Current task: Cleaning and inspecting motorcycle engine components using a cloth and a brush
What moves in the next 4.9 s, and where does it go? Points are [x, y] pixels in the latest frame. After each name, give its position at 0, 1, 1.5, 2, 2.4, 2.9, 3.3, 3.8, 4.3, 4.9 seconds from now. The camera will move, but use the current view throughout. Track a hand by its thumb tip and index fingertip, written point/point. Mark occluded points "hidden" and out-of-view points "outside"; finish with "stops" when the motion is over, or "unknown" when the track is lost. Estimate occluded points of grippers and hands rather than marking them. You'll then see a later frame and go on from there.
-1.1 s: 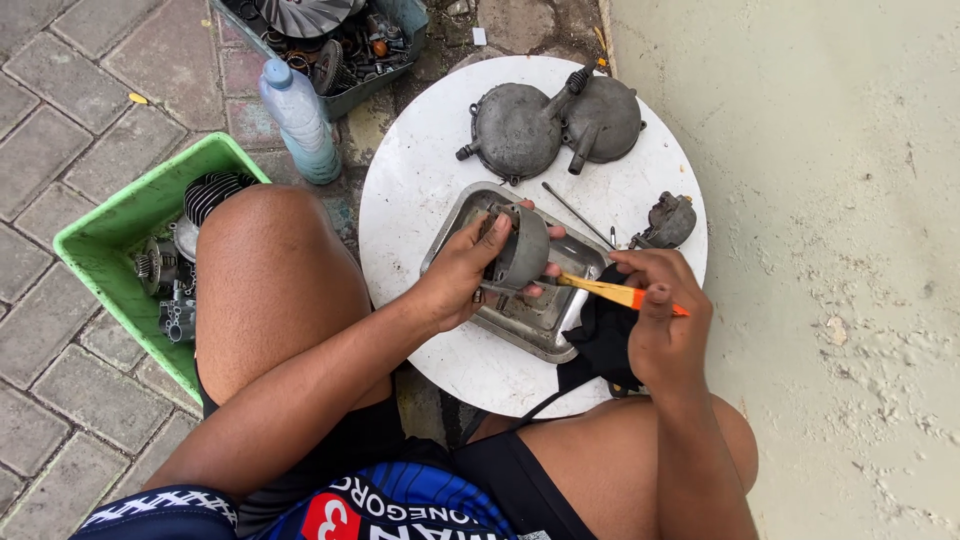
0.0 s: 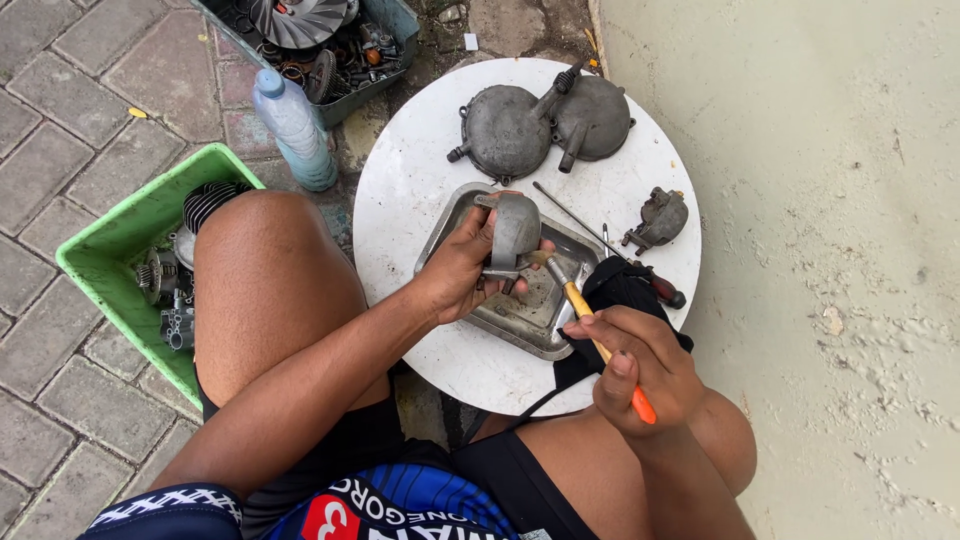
small grey domed metal engine cover: [511, 235] [458, 216] [455, 219] [462, 217] [485, 216] [497, 232] [501, 233] stops
yellow brush with orange tip: [591, 324] [484, 315] [488, 317] [517, 312] [544, 318] [579, 313] [573, 318] [585, 314] [588, 299] [584, 316]
left hand: [494, 213]/[517, 201] [433, 207]/[452, 208] [429, 211]/[458, 211] [436, 202]/[453, 213] [467, 194]/[469, 211] [486, 223]/[499, 215] [485, 214]/[508, 222] [489, 211]/[498, 214] [486, 209]/[499, 215] [490, 214]/[504, 223]
right hand: [628, 356]/[587, 320] [473, 357]/[472, 333] [466, 357]/[478, 340] [540, 347]/[517, 338] [558, 363]/[538, 342] [636, 329]/[589, 337] [631, 334]/[582, 336] [616, 333]/[580, 329] [604, 331]/[584, 326] [622, 342]/[585, 333]

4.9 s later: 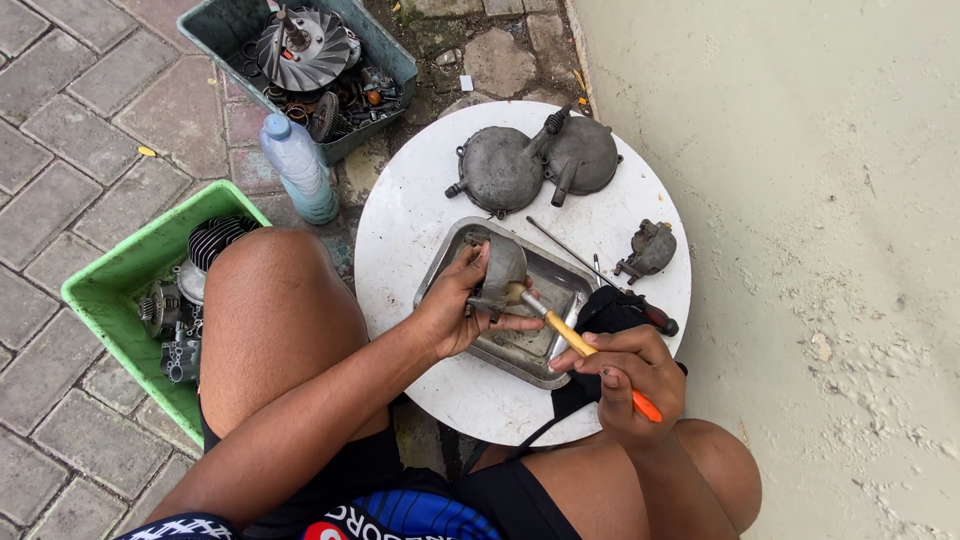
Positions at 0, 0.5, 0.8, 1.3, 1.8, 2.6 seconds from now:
yellow brush with orange tip: [581, 345] [581, 341] [575, 352] [596, 333] [584, 351] [554, 361]
left hand: [489, 247]/[502, 255] [491, 245]/[499, 255] [487, 243]/[497, 251] [487, 245]/[501, 251] [472, 235]/[522, 233] [479, 241]/[536, 253]
right hand: [618, 371]/[582, 361] [601, 367]/[575, 352] [605, 379]/[573, 378] [638, 358]/[600, 364] [622, 369]/[591, 373] [567, 415]/[545, 388]

